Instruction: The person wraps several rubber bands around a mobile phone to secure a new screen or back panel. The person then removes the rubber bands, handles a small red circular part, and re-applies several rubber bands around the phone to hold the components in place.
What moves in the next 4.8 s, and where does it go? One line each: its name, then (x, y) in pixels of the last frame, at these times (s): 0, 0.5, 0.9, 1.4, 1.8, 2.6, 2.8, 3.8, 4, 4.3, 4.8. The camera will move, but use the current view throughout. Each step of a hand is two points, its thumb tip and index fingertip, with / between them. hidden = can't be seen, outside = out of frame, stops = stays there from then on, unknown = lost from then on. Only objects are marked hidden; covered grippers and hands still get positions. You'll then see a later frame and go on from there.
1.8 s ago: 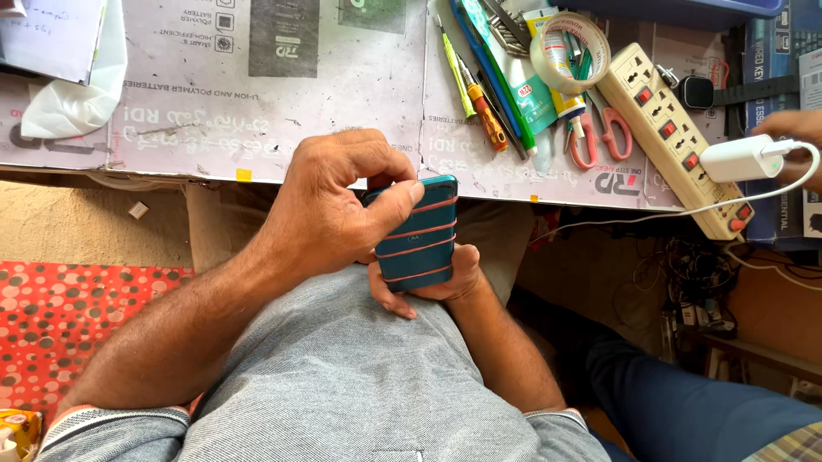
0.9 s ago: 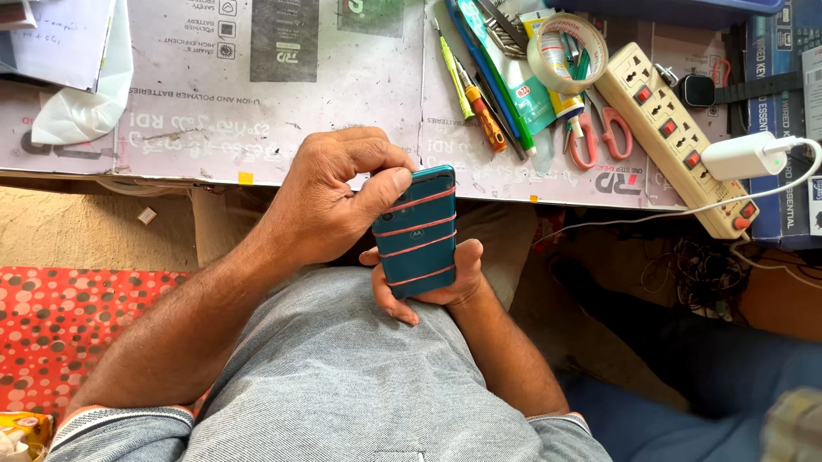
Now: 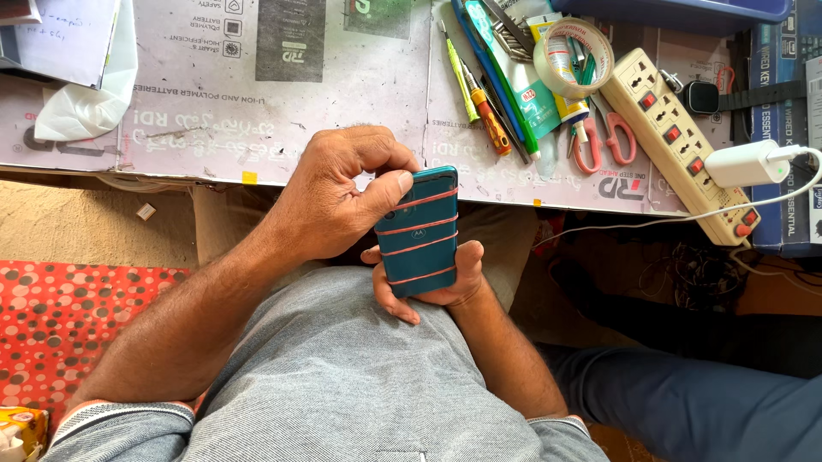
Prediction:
teal smartphone wrapped in rubber bands: (419, 231) (417, 231) (416, 236) (393, 235) (381, 230) (384, 242) (365, 222) (355, 251) stops
left hand: (401, 181)/(415, 181) (402, 180)/(414, 181) (392, 188)/(416, 187) (391, 227)/(391, 217) (374, 214)/(378, 192) (384, 245)/(419, 192) (371, 241)/(401, 187) (353, 274)/(373, 249) stops
right hand: (491, 242)/(369, 254) (490, 242)/(368, 256) (490, 257)/(363, 251) (464, 249)/(350, 261) (395, 287)/(348, 261) (386, 306)/(361, 288) (398, 266)/(401, 231) (360, 266)/(358, 234) (360, 267)/(358, 235) (355, 266)/(354, 229) (356, 258)/(356, 229)

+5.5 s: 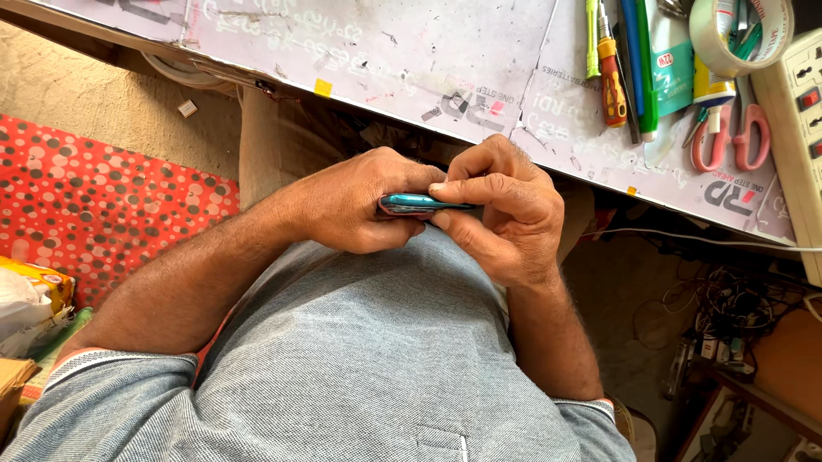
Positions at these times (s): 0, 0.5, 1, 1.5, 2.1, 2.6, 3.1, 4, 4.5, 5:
teal smartphone wrapped in rubber bands: (426, 207) (428, 203) (416, 158) (397, 27) (434, 4) outside (421, 13) (421, 17) (442, 12) (435, 0)
left hand: (416, 231)/(447, 208) (419, 227)/(443, 210) (422, 200)/(446, 158) outside (447, 14)/outside outside outside outside (436, 5)/outside outside
right hand: (432, 220)/(439, 189) (435, 216)/(441, 187) (494, 223)/(520, 152) (478, 207)/(516, 165) (424, 133)/(439, 99) (466, 126)/(474, 108) (463, 128)/(478, 98) (454, 140)/(470, 108) (442, 130)/(464, 84) (472, 112)/(481, 69)

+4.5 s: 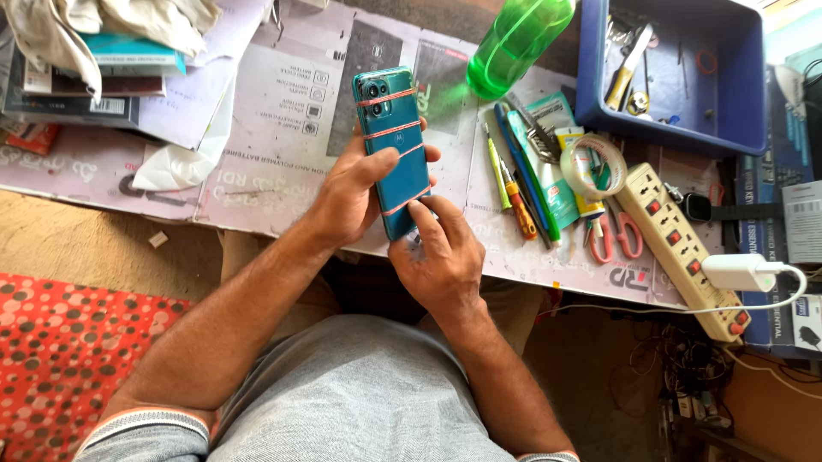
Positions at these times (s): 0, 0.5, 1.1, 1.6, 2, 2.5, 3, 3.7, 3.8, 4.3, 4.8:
teal smartphone wrapped in rubber bands: (394, 151) (388, 141) (391, 160) (393, 161) (390, 159) (386, 160) (390, 164) (376, 155) (375, 153) (399, 171) (402, 167)
left hand: (390, 150)/(409, 113) (379, 135)/(377, 103) (379, 141)/(362, 99) (384, 142)/(367, 98) (383, 141)/(362, 94) (386, 152)/(364, 90) (394, 154)/(380, 115) (349, 116)/(404, 110) (344, 117)/(402, 107) (373, 163)/(410, 118) (405, 182)/(400, 134)
right hand: (403, 230)/(416, 199) (424, 215)/(427, 182) (420, 213)/(432, 183) (415, 213)/(421, 198) (410, 216)/(427, 195) (438, 234)/(445, 215) (403, 234)/(442, 167) (391, 227)/(428, 170) (389, 226)/(428, 168) (446, 210)/(421, 178) (419, 253)/(405, 177)

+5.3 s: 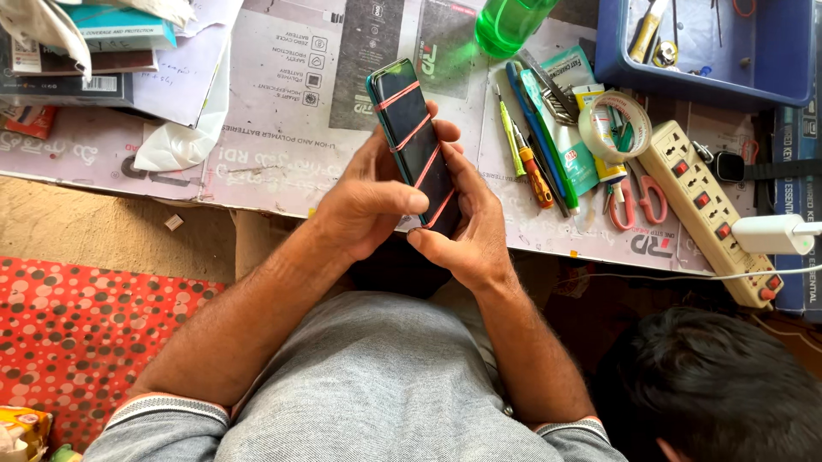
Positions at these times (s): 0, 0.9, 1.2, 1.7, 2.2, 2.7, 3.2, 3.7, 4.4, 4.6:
teal smartphone wrapped in rubber bands: (415, 146) (419, 149) (402, 122) (404, 135) (421, 124) (392, 142) (341, 148) (145, 123) (278, 129) (348, 123)
red rubber band loop: hidden hidden hidden hidden hidden hidden hidden (257, 2) (381, 114) (381, 114)
left hand: (421, 203)/(432, 108) (411, 140)/(445, 79) (414, 101)/(431, 74) (397, 130)/(435, 98) (413, 103)/(434, 90) (395, 117)/(417, 108) (314, 96)/(364, 102) (24, 80)/(152, 51) (239, 86)/(307, 76) (345, 89)/(388, 83)
right hand: (416, 235)/(437, 143) (399, 225)/(499, 143) (387, 225)/(476, 144) (419, 266)/(487, 216) (513, 301)/(539, 282) (506, 229)/(513, 222) (439, 133)/(440, 115) (262, 68)/(243, 28) (402, 117)/(391, 105) (422, 191)/(438, 167)

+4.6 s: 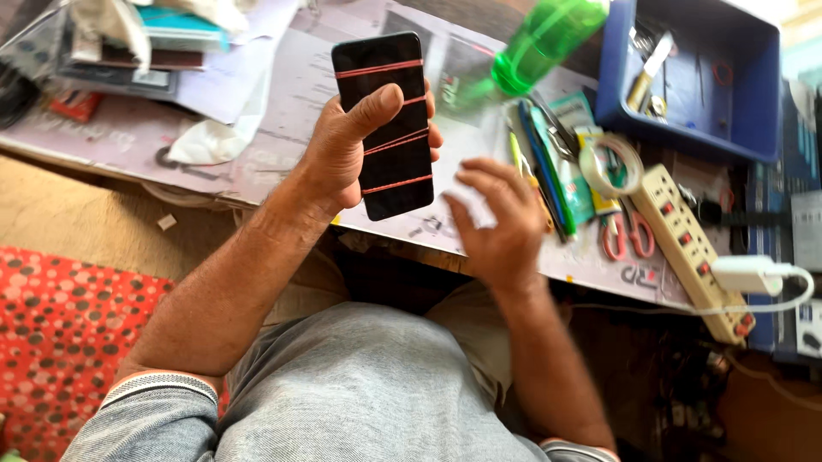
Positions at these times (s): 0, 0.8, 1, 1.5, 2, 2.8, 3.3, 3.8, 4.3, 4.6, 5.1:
teal smartphone wrapped in rubber bands: (385, 126) (440, 138) (442, 138) (445, 134) (534, 156) (586, 167) (582, 163) (582, 163) (582, 166) (591, 171) hidden
left hand: (392, 94)/(421, 94) (400, 103)/(471, 99) (407, 112)/(470, 108) (406, 109)/(476, 101) (507, 104)/(575, 128) (574, 105)/(625, 135) (568, 102)/(621, 129) (567, 102)/(618, 133) (572, 108)/(617, 141) (589, 126)/(621, 148) (667, 228)/(667, 187)
right hand: (442, 195)/(461, 173) (431, 221)/(468, 207) (404, 252)/(441, 204) (414, 256)/(444, 243) (414, 246)/(436, 246) (424, 248)/(434, 247) (418, 247)/(433, 247) (415, 249)/(428, 250) (416, 248)/(430, 254) (418, 253)/(430, 252) (419, 255)/(431, 244)

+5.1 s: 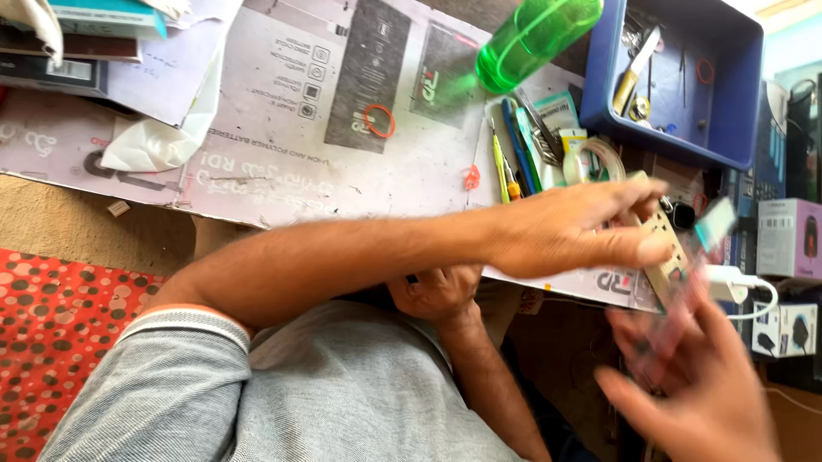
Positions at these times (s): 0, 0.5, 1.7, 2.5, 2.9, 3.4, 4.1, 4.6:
small tangled red rubber band: (471, 178) (471, 178) (471, 178) (471, 178) (471, 178) (471, 178) (471, 178) (446, 169)
left hand: (662, 247)/(660, 193) (325, 161)/(312, 165) (298, 180)/(285, 184) (271, 304)/(239, 263) (263, 260)/(239, 213) (265, 290)/(257, 242) (260, 323)/(248, 306) (345, 169)/(352, 127)
right hand: (392, 254)/(406, 242) (386, 248)/(408, 245) (384, 264)/(404, 259) (392, 243)/(408, 238) (401, 241)/(416, 243) (406, 248)/(420, 246) (394, 240)/(409, 233) (447, 200)/(449, 178)

